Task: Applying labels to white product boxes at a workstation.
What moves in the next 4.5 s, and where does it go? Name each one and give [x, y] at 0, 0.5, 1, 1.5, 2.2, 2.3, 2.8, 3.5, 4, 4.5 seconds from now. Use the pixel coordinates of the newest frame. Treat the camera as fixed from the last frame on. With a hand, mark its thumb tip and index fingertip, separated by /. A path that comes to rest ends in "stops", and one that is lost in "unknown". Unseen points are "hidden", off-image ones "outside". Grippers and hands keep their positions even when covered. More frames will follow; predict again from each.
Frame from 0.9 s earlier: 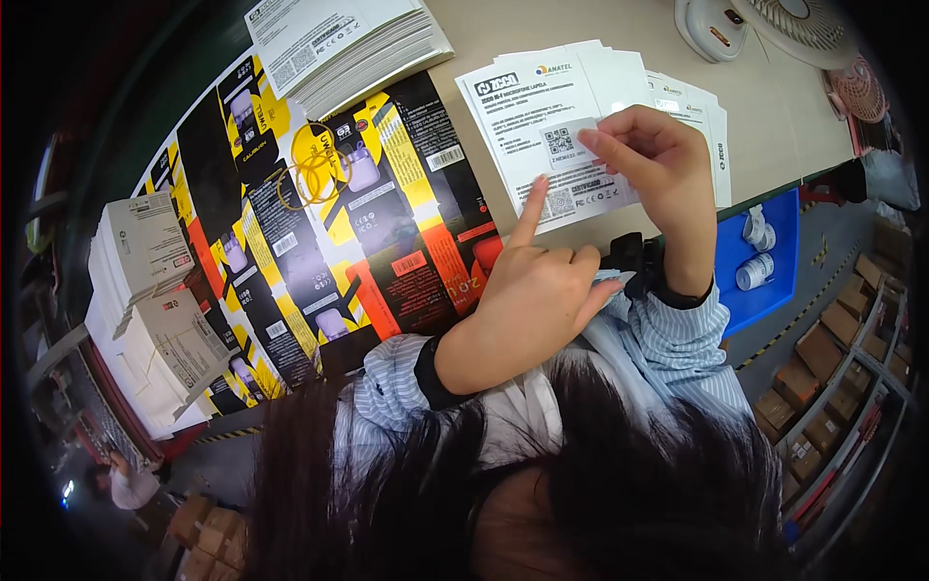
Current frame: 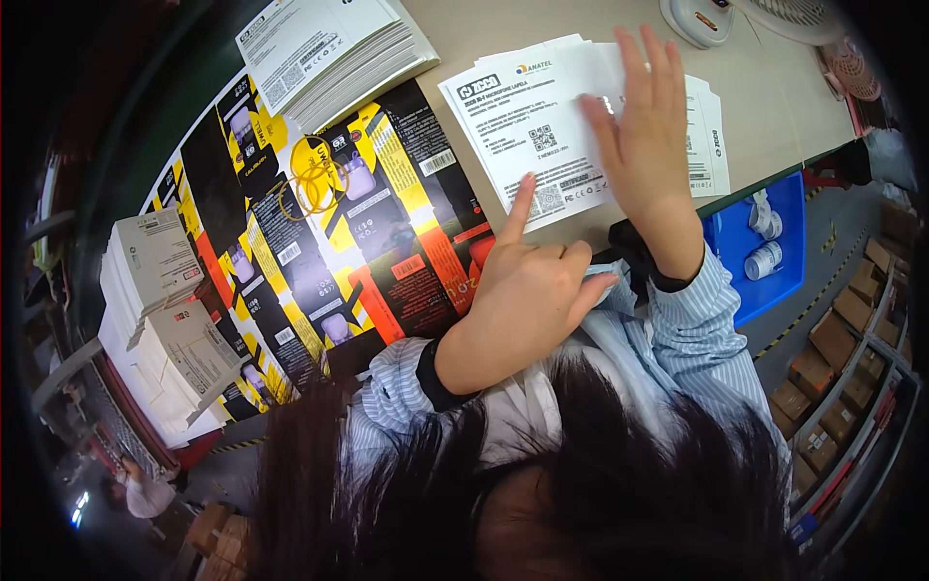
flat white product box: [540, 134] [620, 193] [696, 119] [696, 119] [696, 119] [696, 119] [696, 119] [696, 119] [696, 119] hidden
flat white product box: hidden [540, 140] [540, 140] [540, 140] [540, 140] [540, 140] [540, 140] [540, 140] [542, 135] [698, 125]
QR code sticker: [544, 141] [617, 189] [691, 119] [691, 119] [691, 119] [691, 119] [691, 119] [691, 119] [691, 119] hidden
QR code sticker: hidden hidden hidden [642, 252] [547, 150] [546, 150] [545, 147] [538, 141] [537, 129] [692, 118]
light blue label backing strip: [604, 276] [589, 316] [614, 274] [616, 269] [618, 271] [619, 271] [619, 271] [612, 274] [614, 317] [624, 341]
left hand: [608, 283]/[571, 275] [590, 348]/[566, 336] [600, 286]/[602, 271] [585, 258]/[582, 252] [609, 276]/[583, 279] [609, 277]/[582, 280] [608, 278]/[580, 280] [607, 276]/[576, 284] [592, 321]/[591, 312] [607, 347]/[604, 334]
right hand: [569, 105]/[620, 33] [664, 229]/[654, 207] [655, 268]/[662, 216] [682, 253]/[693, 235] [571, 133]/[570, 125] [566, 133]/[568, 125] [565, 132]/[568, 125] [552, 129]/[615, 68] [587, 174]/[592, 94] [706, 191]/[727, 150]

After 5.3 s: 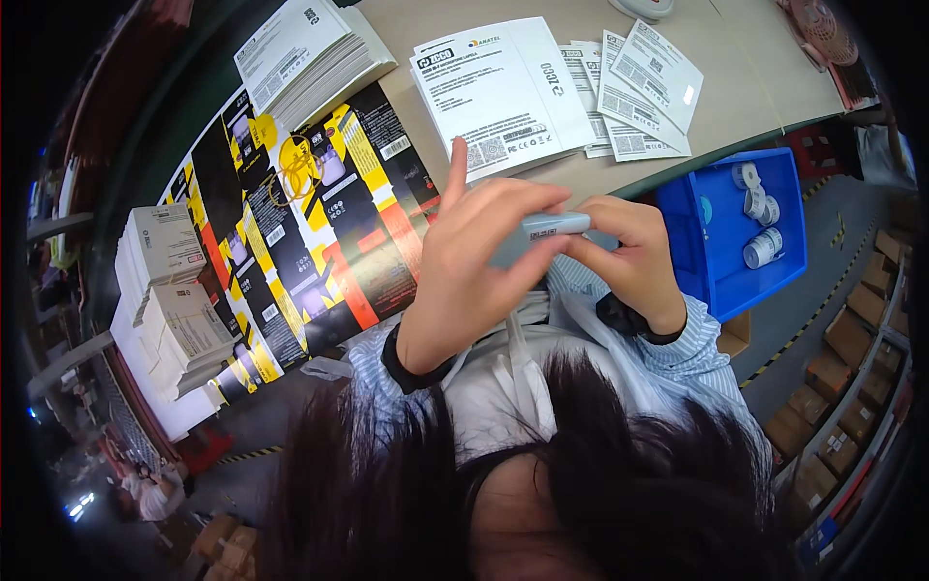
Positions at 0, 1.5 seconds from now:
QR code sticker: [546, 231] [502, 109]
left hand: [550, 241]/[561, 195] [555, 227]/[531, 230]
right hand: [557, 244]/[561, 227] [522, 96]/[528, 95]

